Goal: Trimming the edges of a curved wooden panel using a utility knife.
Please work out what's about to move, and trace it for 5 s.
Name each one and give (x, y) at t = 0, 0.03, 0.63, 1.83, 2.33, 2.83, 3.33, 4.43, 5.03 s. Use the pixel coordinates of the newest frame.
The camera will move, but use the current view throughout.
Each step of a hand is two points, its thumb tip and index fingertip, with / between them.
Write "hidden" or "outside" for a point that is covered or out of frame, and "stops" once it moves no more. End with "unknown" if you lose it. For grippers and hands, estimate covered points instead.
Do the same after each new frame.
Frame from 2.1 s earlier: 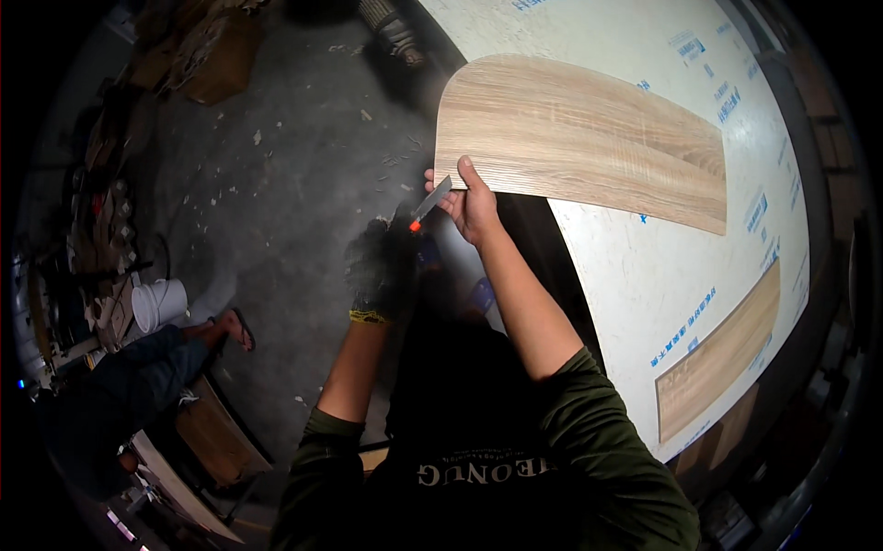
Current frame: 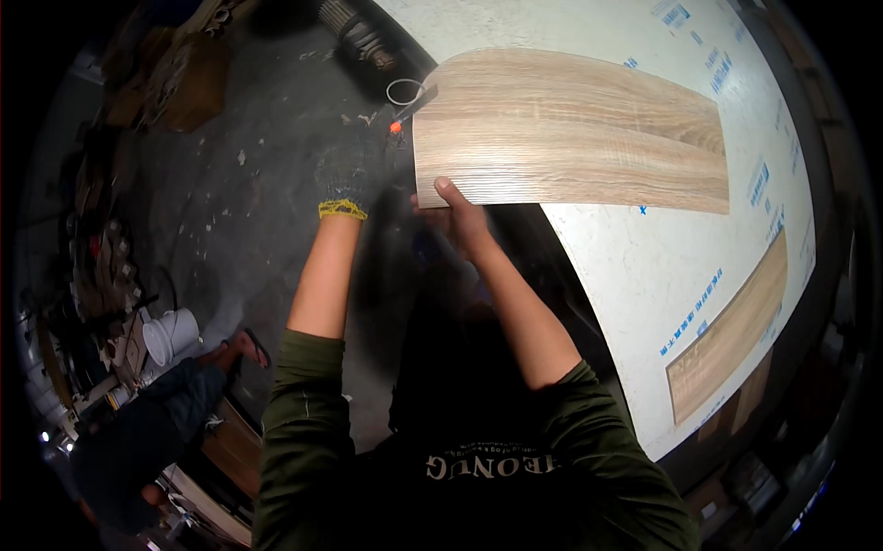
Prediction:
curved wooden panel: (577, 131) (578, 131) (572, 162) (580, 161) (577, 161) (564, 163) (561, 161) (556, 182) (573, 213)
orange and black utility knife: (399, 124) (400, 121) (399, 226) (429, 242) (435, 192) (445, 226) (461, 202) (465, 176) (480, 220)
left hand: (393, 139)/(382, 122) (394, 136)/(383, 119) (397, 237)/(384, 211) (428, 256)/(420, 225) (429, 210)/(422, 187) (441, 239)/(435, 208) (453, 217)/(448, 191) (461, 190)/(451, 167) (476, 231)/(464, 209)
right hand: (439, 177)/(424, 180) (438, 178)/(424, 181) (472, 261)/(458, 247) (483, 260)/(471, 248) (484, 267)/(471, 254) (505, 303)/(497, 285) (512, 326)/(509, 315) (525, 349)/(521, 346) (592, 392)/(572, 388)

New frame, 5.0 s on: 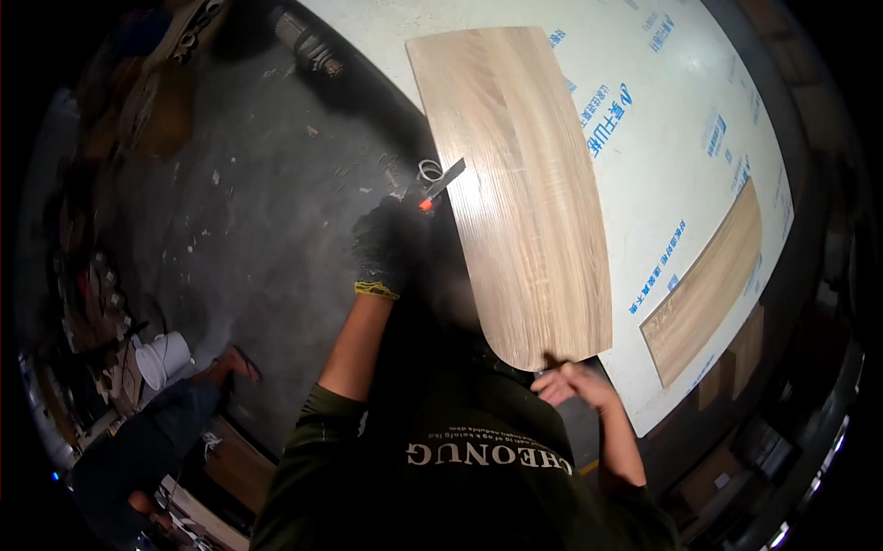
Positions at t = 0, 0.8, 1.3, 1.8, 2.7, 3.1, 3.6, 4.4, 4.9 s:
curved wooden panel: (520, 186) (466, 169) (466, 167) (465, 162) (465, 166) (474, 163) stops
orange and black utility knife: (426, 201) (371, 175) (355, 133) (343, 98) (326, 223) (342, 186) hidden hidden (372, 264)
left hand: (423, 211)/(411, 193) (372, 188)/(360, 175) (355, 140)/(341, 131) (344, 105)/(327, 96) (317, 211)/(309, 216) (352, 196)/(357, 168) (344, 68)/(357, 44) (396, 192)/(394, 181) (445, 289)/(451, 268)
right hand: (563, 359)/(544, 359) (495, 130)/(539, 110) (497, 130)/(542, 111) (500, 133)/(544, 113) (496, 131)/(539, 110) (510, 134)/(548, 113) (524, 142)/(553, 122) stops

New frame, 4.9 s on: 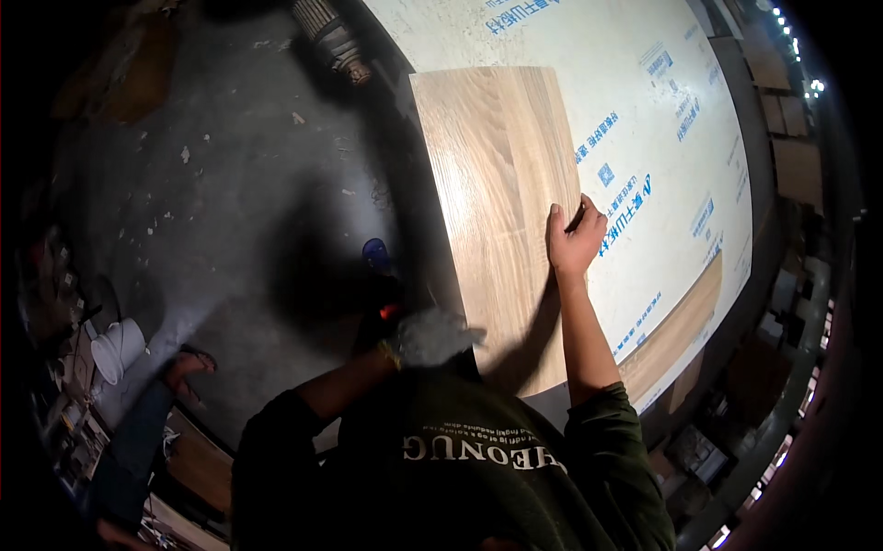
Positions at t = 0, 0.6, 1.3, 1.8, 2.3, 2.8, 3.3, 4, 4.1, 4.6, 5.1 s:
curved wooden panel: (506, 218) (508, 237) (515, 236) (490, 247) (499, 235) (569, 270) (562, 263) (559, 242) stops
orange and black utility knife: (400, 314) (389, 310) (407, 358) (431, 388) (420, 363) (407, 332) (392, 296) (373, 326) (382, 346) (361, 315) (384, 355)
left hand: (475, 349)/(475, 325) (434, 270)/(440, 250) (455, 305)/(463, 284) (435, 349)/(426, 319) (415, 300)/(418, 267) (466, 280)/(467, 255) (459, 298)/(472, 280) (443, 309)/(458, 286) (440, 337)/(446, 320) (434, 282)/(444, 252) (444, 304)/(442, 283)
right hand: (554, 210)/(584, 197) (530, 249)/(558, 207) (537, 236)/(568, 194) (515, 295)/(545, 257) (535, 296)/(524, 282) (556, 344)/(568, 351) (544, 341)/(556, 301) (538, 341)/(552, 269) (538, 340)/(552, 268) unknown

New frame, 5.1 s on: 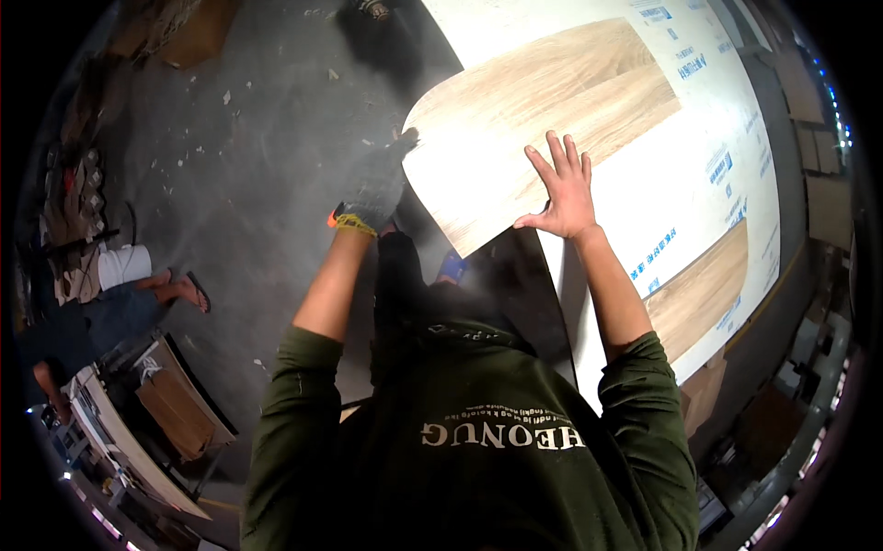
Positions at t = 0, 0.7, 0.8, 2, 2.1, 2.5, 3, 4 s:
curved wooden panel: (544, 127) (540, 125) (538, 121) (555, 108) (566, 121) (627, 99) hidden (497, 100)
orange and black utility knife: (337, 215) (384, 256) (418, 295) (290, 238) (305, 194) hidden hidden (332, 141)
left hand: (410, 169)/(410, 147) (428, 197)/(429, 168) (481, 282)/(489, 262) (297, 243)/(290, 221) (310, 195)/(306, 171) (418, 108)/(430, 87) (392, 104)/(402, 100) (344, 145)/(345, 152)
right hand: (511, 227)/(528, 150) (516, 224)/(535, 146) (516, 222)/(537, 143) (392, 162)/(424, 110) (416, 208)/(431, 160) (569, 249)/(582, 197) unknown

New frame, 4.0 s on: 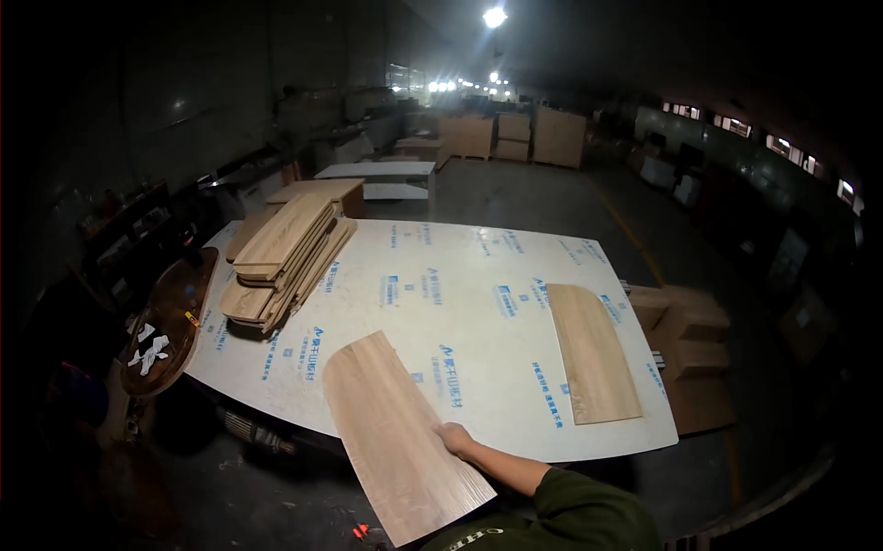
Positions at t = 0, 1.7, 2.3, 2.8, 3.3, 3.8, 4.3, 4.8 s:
curved wooden panel: (397, 438) (404, 414) (414, 423) (416, 427) (414, 426) (414, 425) (411, 420) (428, 444)
orange and black utility knife: (363, 533) (433, 534) (429, 526) (426, 525) (415, 515) (393, 493) (368, 456) (414, 504)
left hand: (371, 529)/(375, 532) (438, 538)/(420, 534) (436, 531)/(420, 525) (430, 530)/(414, 524) (419, 521)/(404, 514) (395, 501)/(382, 495) (373, 461)/(360, 456) (420, 508)/(405, 506)
right hand: (430, 423)/(435, 431) (422, 481)/(410, 497) (424, 482)/(410, 492) (424, 484)/(410, 495) (425, 486)/(412, 497) (426, 488)/(411, 498) (431, 490)/(416, 501) (501, 508)/(488, 525)

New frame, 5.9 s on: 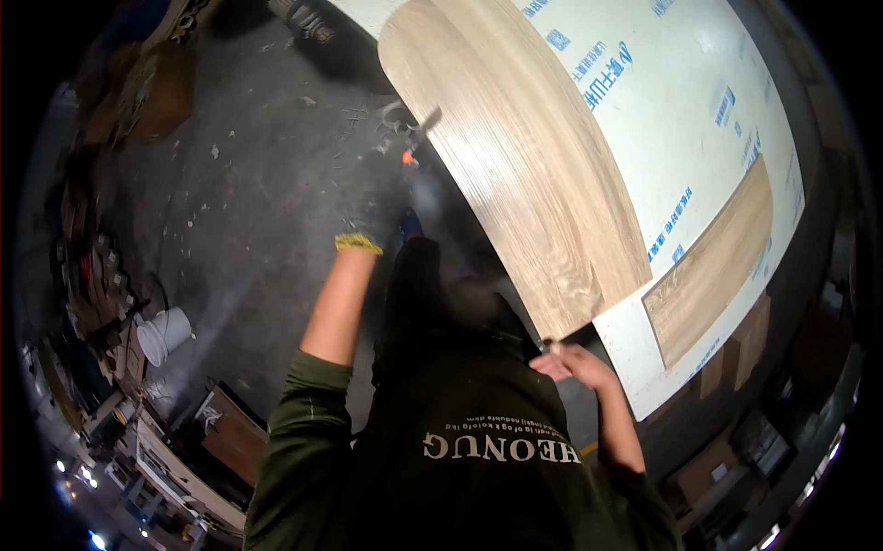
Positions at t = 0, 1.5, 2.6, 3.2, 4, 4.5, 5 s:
curved wooden panel: (527, 158) (516, 151) (510, 140) (516, 94) (503, 96) stops
orange and black utility knife: (410, 152) (373, 107) (361, 105) (363, 271) (355, 139) (345, 129) (331, 104)
left hand: (408, 158)/(399, 138) (377, 118)/(364, 104) (385, 94)/(380, 93) (371, 267)/(346, 243) (361, 150)/(344, 136) (350, 136)/(333, 121) (331, 109)/(320, 101)
right hand: (553, 336)/(537, 348) (548, 125)/(593, 108) (568, 307)/(573, 312) (592, 99)/(619, 73) (437, 26)/(466, 2) stops

